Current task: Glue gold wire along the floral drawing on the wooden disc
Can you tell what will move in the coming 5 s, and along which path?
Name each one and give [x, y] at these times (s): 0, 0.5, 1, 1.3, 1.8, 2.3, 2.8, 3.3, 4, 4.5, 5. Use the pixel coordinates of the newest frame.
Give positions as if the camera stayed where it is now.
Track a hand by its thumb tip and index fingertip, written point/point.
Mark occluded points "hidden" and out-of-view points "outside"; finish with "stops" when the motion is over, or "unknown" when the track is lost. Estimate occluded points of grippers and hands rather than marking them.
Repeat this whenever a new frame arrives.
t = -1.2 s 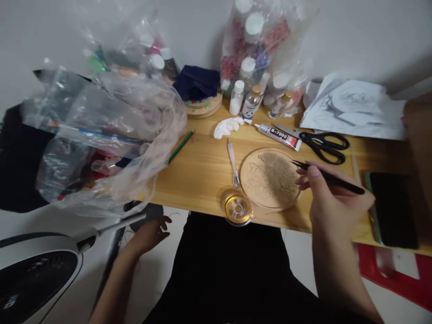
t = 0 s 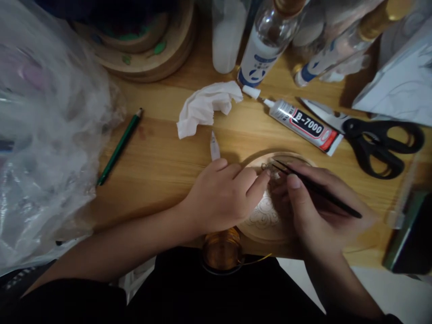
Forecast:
black tweezers: [316, 188] [316, 188] [320, 191] [318, 190] [316, 187] [308, 197] [306, 195] [311, 191] [316, 189] [318, 188] [324, 186]
left hand: [261, 181]/[264, 172] [260, 181]/[262, 174] [260, 182]/[262, 174] [258, 180]/[263, 169] [259, 179]/[264, 166] [257, 179]/[260, 171] [257, 176]/[257, 175] [256, 176]/[259, 174] [258, 175]/[258, 175] [254, 176]/[260, 170] [259, 182]/[266, 167]
right hand: [285, 180]/[292, 165] [284, 179]/[289, 164] [286, 181]/[291, 165] [286, 179]/[290, 165] [285, 178]/[292, 163] [277, 188]/[284, 173] [278, 187]/[279, 173] [283, 184]/[284, 170] [284, 184]/[289, 168] [285, 183]/[292, 165] [291, 180]/[298, 164]

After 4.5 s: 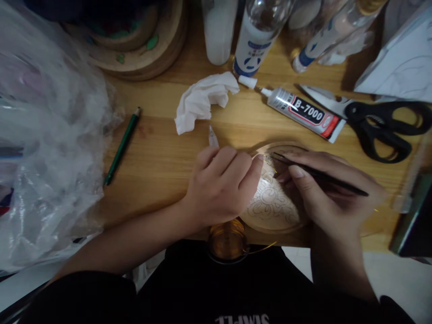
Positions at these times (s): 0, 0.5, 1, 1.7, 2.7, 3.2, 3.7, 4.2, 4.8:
black tweezers: [319, 175] [324, 172] [326, 171] [326, 168] [335, 171] [332, 170] [334, 170] [344, 171] [320, 203]
wooden disc with floral drawing: [280, 187] [280, 187] [280, 187] [283, 192] [294, 200] [296, 190] stops
thin gold wire strand: [271, 163] [275, 165] [280, 167] [285, 168] [294, 186] [288, 178] [284, 178] [283, 179] [276, 176]
left hand: [255, 167]/[261, 161] [260, 173]/[266, 158] [254, 171]/[263, 154] [254, 174]/[273, 159] [262, 191]/[268, 178] [256, 188]/[268, 170] [252, 186]/[269, 171] [255, 194]/[267, 171] [259, 196]/[266, 170]
right hand: [286, 173]/[291, 154] [292, 169]/[298, 152] [291, 168]/[297, 150] [293, 165]/[296, 150] [303, 175]/[296, 163] [297, 172]/[294, 158] [297, 171]/[294, 160] [306, 168]/[305, 155] [290, 195]/[287, 184]

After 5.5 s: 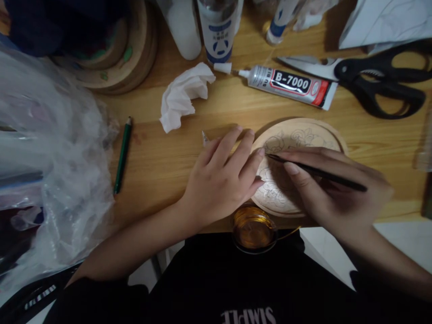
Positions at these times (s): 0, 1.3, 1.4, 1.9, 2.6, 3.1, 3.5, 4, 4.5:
black tweezers: [316, 172] [312, 177] [314, 178] [315, 174] [313, 177] [323, 178] [332, 179] [344, 180] [316, 170]
right hand: [284, 169]/[278, 157] [282, 170]/[280, 159] [283, 173]/[279, 159] [284, 174]/[277, 158] [293, 173]/[277, 169] unknown

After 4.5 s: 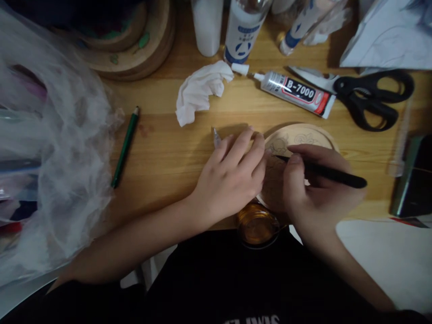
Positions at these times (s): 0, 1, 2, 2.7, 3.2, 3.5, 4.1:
black tweezers: [320, 170] [300, 180] [313, 178] [320, 176] [313, 178] [319, 176] [318, 172]
right hand: [292, 158]/[288, 150] [277, 171]/[268, 158] [284, 167]/[279, 156] [290, 168]/[287, 158] [286, 176]/[284, 165] [289, 172]/[287, 160] [291, 166]/[287, 159]

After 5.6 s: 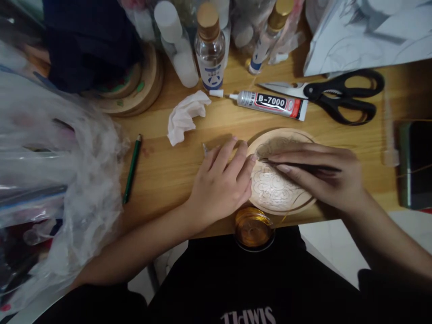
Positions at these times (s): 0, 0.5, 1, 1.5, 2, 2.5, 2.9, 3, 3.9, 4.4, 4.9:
black tweezers: [300, 166] [302, 168] [303, 169] [295, 172] [297, 171] [297, 172] [296, 174] [295, 174] [303, 176] [301, 171] [299, 163]
right hand: [279, 168]/[269, 163] [280, 168]/[272, 160] [278, 168]/[272, 160] [274, 173]/[267, 162] [274, 169]/[269, 159] [274, 169]/[270, 160] [271, 170]/[269, 161] [272, 171]/[269, 163] [279, 177]/[271, 164] [277, 175]/[266, 163] [278, 169]/[265, 160]

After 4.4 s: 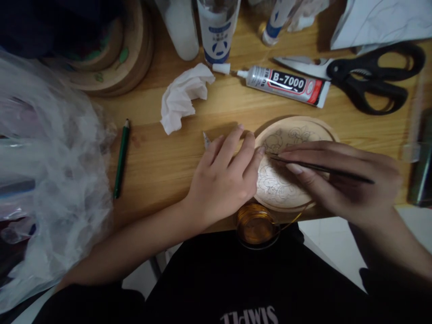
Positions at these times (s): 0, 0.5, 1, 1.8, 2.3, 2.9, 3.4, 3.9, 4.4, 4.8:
black tweezers: [322, 168] [320, 158] [322, 148] [324, 145] [326, 148] [329, 146] [327, 150] [325, 169] [312, 180] [302, 182]
right hand: [289, 170]/[280, 158] [290, 164]/[279, 153] [292, 159]/[281, 152] [297, 158]/[281, 150] [300, 160]/[286, 150] [300, 159]/[286, 151] [298, 160]/[286, 153] [299, 172]/[288, 156] [289, 180]/[285, 156] [284, 180]/[272, 165]

